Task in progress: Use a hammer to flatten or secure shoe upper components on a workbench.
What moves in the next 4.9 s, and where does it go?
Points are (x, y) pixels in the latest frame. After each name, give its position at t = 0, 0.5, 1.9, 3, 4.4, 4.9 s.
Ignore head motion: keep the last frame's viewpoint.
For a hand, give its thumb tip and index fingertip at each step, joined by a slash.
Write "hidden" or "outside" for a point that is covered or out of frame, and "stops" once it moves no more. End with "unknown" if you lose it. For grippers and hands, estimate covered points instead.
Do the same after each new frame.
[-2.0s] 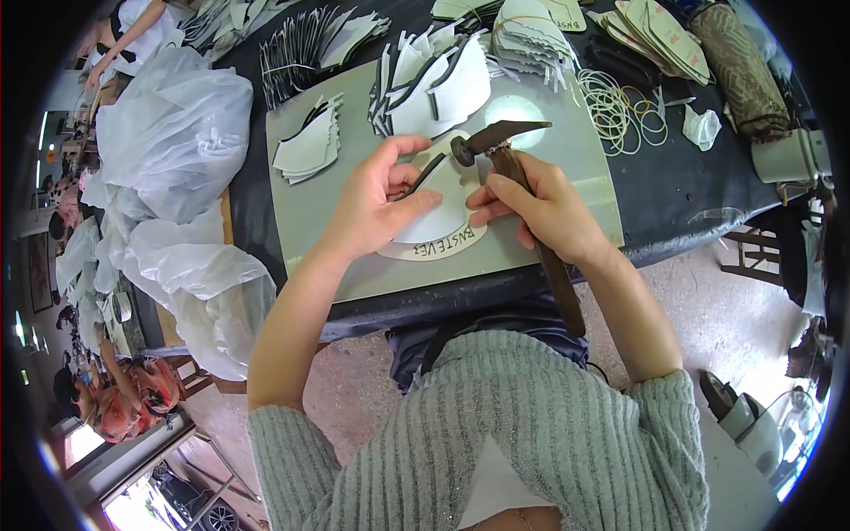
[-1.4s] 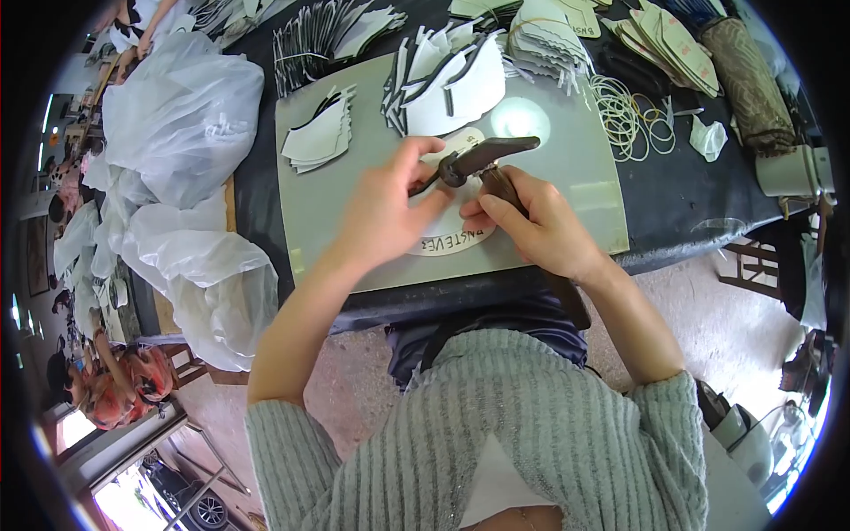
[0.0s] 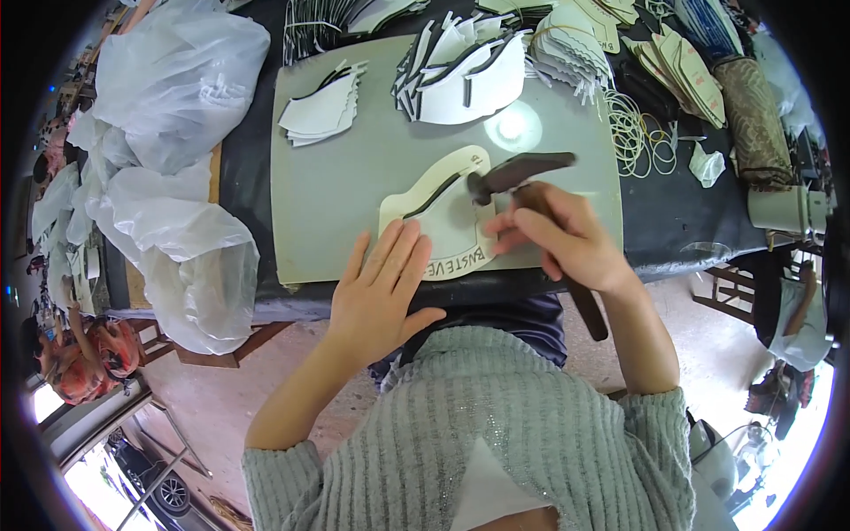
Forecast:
hammer with dark wooden handle: (533, 199) (553, 177) (532, 184) (519, 187) (531, 186) (534, 171)
cream cardboard template with lettering: (444, 223) (451, 225) (466, 225) stops
white shoe upper piece with black edge: (442, 223) (454, 222) (470, 224) stops
left hand: (438, 313)/(421, 238) (472, 298)/(459, 229) (464, 220)/(471, 186) (464, 222)/(469, 200) (458, 236)/(460, 207) (459, 230)/(459, 210)
right hand: (521, 202)/(512, 209) (545, 191)/(548, 189) (531, 206)/(558, 200) (522, 203)/(545, 193) (518, 214)/(548, 205) (524, 197)/(552, 192)

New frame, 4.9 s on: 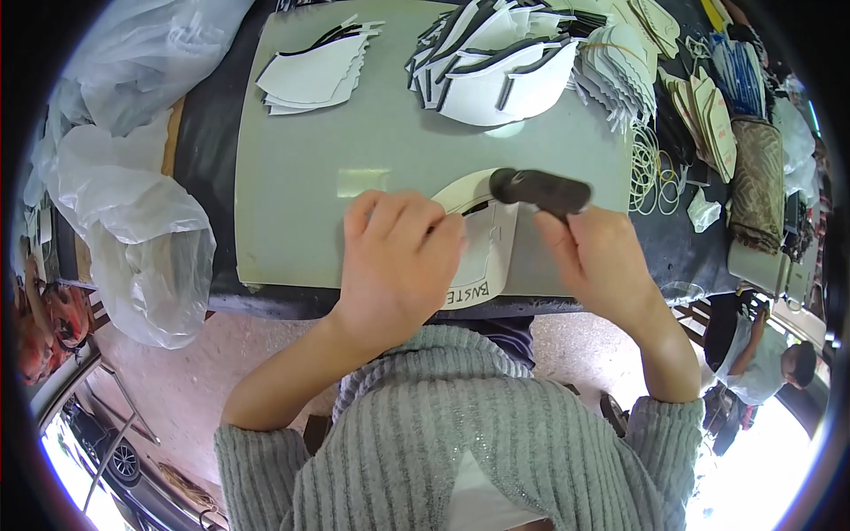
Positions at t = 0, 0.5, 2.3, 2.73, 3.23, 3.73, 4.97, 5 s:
hammer with dark wooden handle: (549, 195) (541, 202) (536, 209) (528, 212) (512, 227) (539, 208) (539, 215) (542, 215)
left hand: (452, 245)/(459, 225) (462, 216)/(462, 205) (454, 253)/(462, 220) (442, 244)/(454, 221) (446, 252)/(453, 226) (438, 255)/(447, 231) (434, 259)/(445, 239) (434, 259)/(445, 239)
right hand: (533, 222)/(562, 221) (533, 224)/(561, 225) (522, 235)/(558, 234) (521, 235)/(555, 237) (512, 248)/(547, 243) (523, 237)/(556, 235) (516, 246)/(549, 236) (514, 245)/(548, 236)

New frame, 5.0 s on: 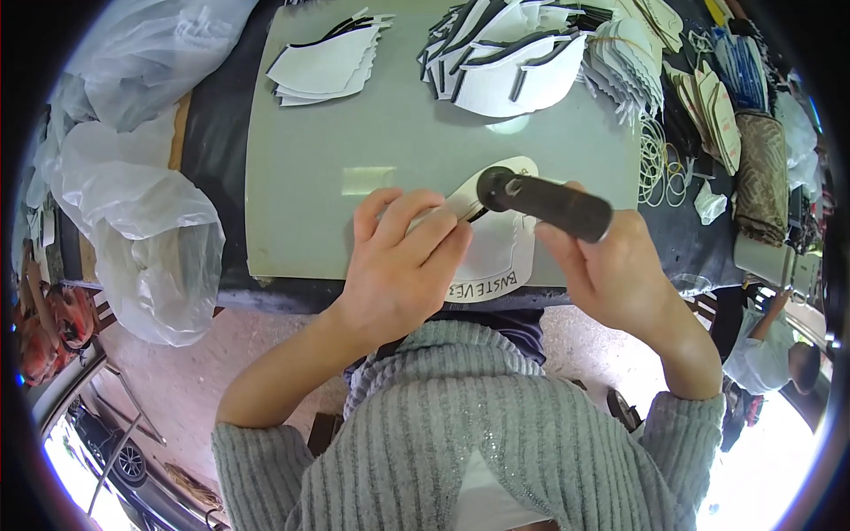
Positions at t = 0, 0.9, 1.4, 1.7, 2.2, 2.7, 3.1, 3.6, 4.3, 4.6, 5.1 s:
hammer with dark wooden handle: (555, 206) (518, 232) (514, 233) (513, 235) (517, 242) (515, 254) (501, 260) (516, 256) (624, 186) (566, 200) (555, 164)
cream cardboard template with lettering: (482, 236) (483, 238) (479, 239) (479, 241) (477, 244) (468, 239) (464, 237) (475, 246) (490, 241) (496, 234) (513, 245)
white shoe upper piece with black edge: (483, 243) (483, 251) (482, 254) (480, 258) (478, 262) (470, 265) (465, 271) (471, 259) (473, 251) stops
left hand: (448, 251)/(460, 230) (451, 254)/(456, 234) (449, 256)/(451, 240) (449, 265)/(451, 246) (438, 268)/(444, 258) (432, 272)/(434, 254) (432, 269)/(434, 257) (438, 264)/(415, 268) (427, 272)/(434, 246) (423, 269)/(433, 246) (422, 255)/(424, 242)
right hand: (529, 236)/(562, 227) (525, 245)/(549, 234) (517, 248)/(549, 236) (515, 247)/(549, 232) (519, 252)/(547, 236) (519, 264)/(546, 240) (501, 272)/(529, 249) (498, 265)/(531, 250) (603, 211)/(599, 195) (546, 227)/(575, 228) (545, 193)/(557, 192)

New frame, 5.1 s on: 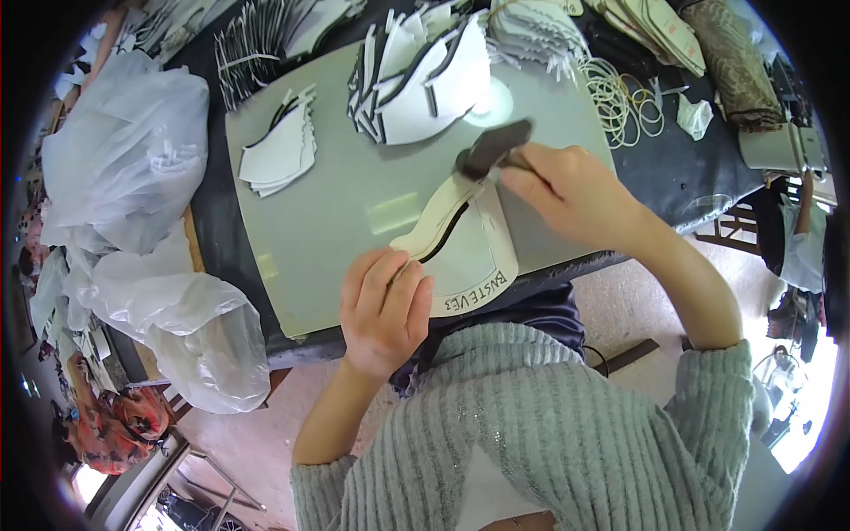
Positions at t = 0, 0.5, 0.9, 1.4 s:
hammer with dark wooden handle: (506, 153) (525, 165) (473, 168) (555, 162)
cream cardboard template with lettering: (462, 252) (481, 283) (452, 302) (452, 302)
white shoe upper piece with black edge: (461, 256) (458, 246) (431, 232) hidden
left hand: (421, 279)/(415, 268) (487, 241)/(446, 237) (441, 217)/(428, 231) (330, 91)/(303, 91)
right hand: (505, 184)/(521, 177) (518, 149)/(502, 185) (458, 147)/(460, 181) (543, 135)/(526, 164)

